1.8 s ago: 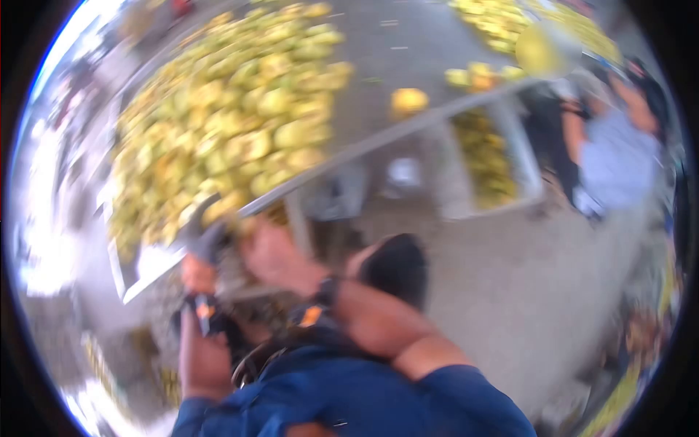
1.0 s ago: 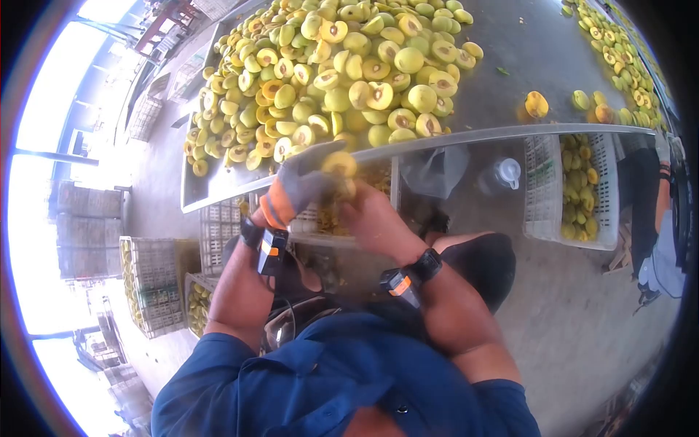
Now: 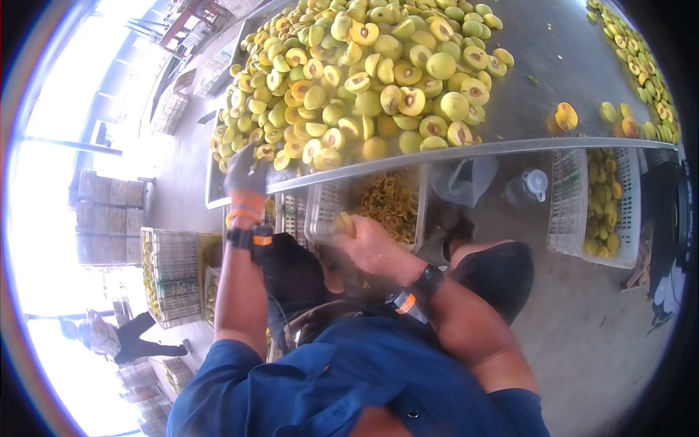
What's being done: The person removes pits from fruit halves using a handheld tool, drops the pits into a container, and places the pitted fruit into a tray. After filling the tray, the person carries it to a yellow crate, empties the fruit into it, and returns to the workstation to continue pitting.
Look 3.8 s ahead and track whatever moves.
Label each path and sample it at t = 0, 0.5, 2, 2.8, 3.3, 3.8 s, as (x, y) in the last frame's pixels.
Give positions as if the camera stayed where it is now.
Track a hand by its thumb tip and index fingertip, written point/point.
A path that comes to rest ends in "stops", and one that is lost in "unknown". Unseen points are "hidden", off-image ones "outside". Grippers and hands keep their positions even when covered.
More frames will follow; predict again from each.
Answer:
pitting tool with yellowish handle: (343, 223) (359, 199) (367, 204) (354, 222) (346, 213) (347, 190)
yellow-green fruit half: hidden (349, 128) (364, 179) (275, 194) hidden hidden
yellow-green fruit half: hidden hidden hidden hidden (335, 109) (318, 154)
left hand: (264, 159)/(256, 146) (345, 129)/(342, 110) (355, 168)/(359, 156) (268, 179)/(268, 169) (338, 120)/(325, 104) (322, 147)/(321, 130)
right hand: (335, 238)/(337, 237) (355, 211)/(360, 205) (356, 221)/(355, 227) (345, 241)/(353, 250) (340, 228)/(344, 226) (337, 203)/(341, 198)

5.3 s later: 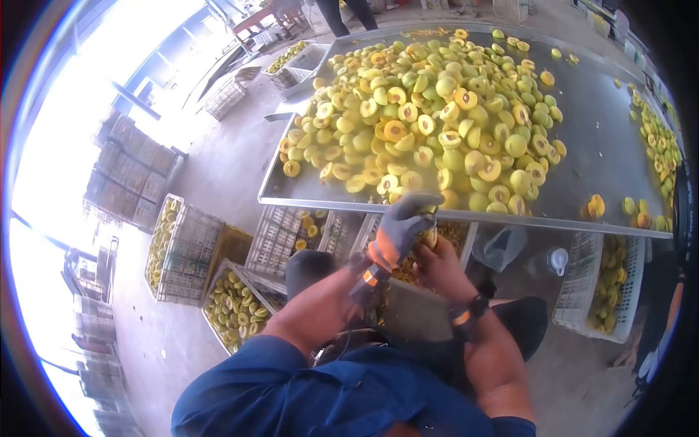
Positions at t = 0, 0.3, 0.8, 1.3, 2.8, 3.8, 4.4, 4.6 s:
pitting tool with yellowish handle: (430, 235) (416, 237) (411, 231) (407, 226) (439, 225) (425, 223) (440, 214) (444, 217)
yellow-green fruit half: (428, 211) (412, 215) (380, 216) (392, 214) (413, 206) (421, 210) (407, 206) (415, 212)
left hand: (430, 221)/(434, 197) (416, 226)/(421, 202) (385, 216)/(387, 197) (395, 212)/(399, 196) (414, 185)/(420, 184) (424, 198)/(428, 185) (410, 207)/(415, 187) (420, 213)/(424, 198)
right hand: (422, 243)/(418, 243) (402, 248)/(402, 252) (404, 238)/(406, 231) (406, 236)/(413, 230) (435, 237)/(435, 228) (420, 236)/(418, 226) (433, 226)/(437, 220) (436, 224)/(440, 218)

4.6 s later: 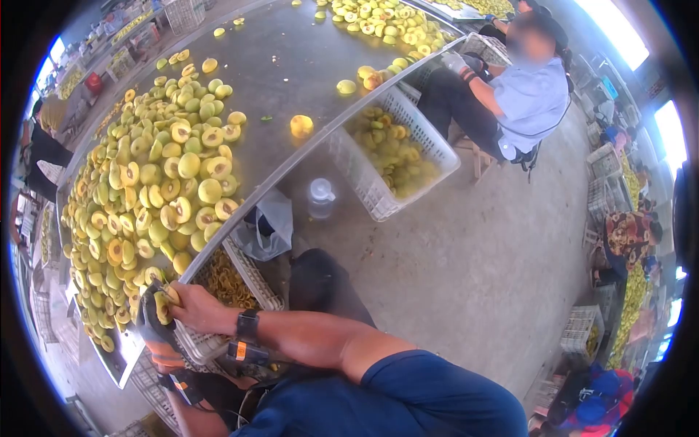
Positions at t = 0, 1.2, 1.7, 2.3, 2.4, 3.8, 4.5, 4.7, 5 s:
pitting tool with yellowish handle: (171, 294) (180, 315) (182, 323) (178, 326) (179, 328) (192, 340) (183, 324) stops
yellow-green fruit half: (162, 307) (162, 318) (167, 322) (168, 319) (169, 323) (139, 358) hidden hidden hidden
yellow-green fruit half: hidden hidden hidden hidden hidden hidden (153, 276) (136, 272) (154, 306)
left hand: (164, 304)/(157, 290) (159, 313)/(152, 300) (158, 317)/(156, 304) (160, 315)/(159, 304) (161, 316)/(157, 304) (123, 351)/(122, 345) (157, 279)/(148, 272) (142, 277)/(132, 270) (156, 310)/(149, 304)
right hand: (170, 306)/(171, 296) (181, 326)/(181, 316) (186, 334)/(186, 326) (177, 342)/(170, 338) (180, 343)/(174, 340) (198, 354)/(203, 356) (188, 339)/(191, 342) (184, 337)/(186, 340) (182, 339)/(184, 342)

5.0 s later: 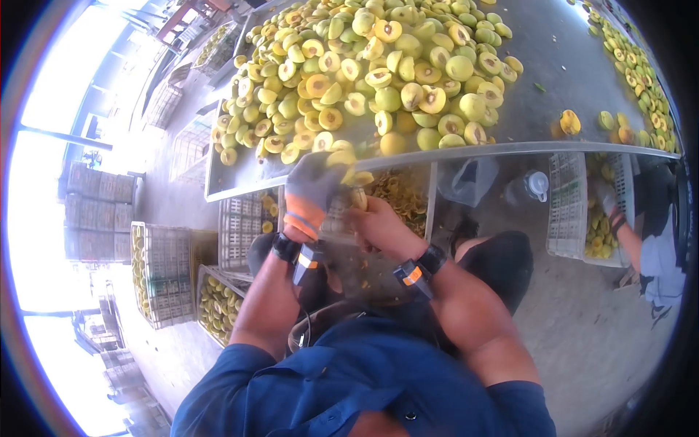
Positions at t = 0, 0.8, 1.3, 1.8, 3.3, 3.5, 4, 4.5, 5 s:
pitting tool with yellowish handle: (358, 199) (361, 202) (349, 220) (356, 220) (369, 187) (368, 190) (367, 189) (356, 201) (360, 209)
yellow-green fruit half: (341, 162) (349, 181) (345, 198) hidden hidden hidden hidden hidden hidden
yellow-green fruit half: (342, 147) (342, 147) (342, 147) (342, 147) (356, 167) (355, 168) (355, 169) (346, 183) (356, 185)
left hand: (342, 168)/(335, 155) (352, 189)/(343, 179) (342, 187)/(349, 180) (243, 185)/(236, 181) (358, 172)/(346, 163) (356, 173)/(345, 162) (352, 175)/(344, 165) (335, 160)/(341, 158) (344, 168)/(351, 168)
right hand: (347, 214)/(344, 218) (355, 219)/(352, 215) (339, 237)/(345, 245) (351, 235)/(352, 231) (373, 201)/(377, 194) (361, 206)/(363, 198) (370, 205)/(371, 198) (351, 218)/(348, 210) (347, 220)/(345, 211)

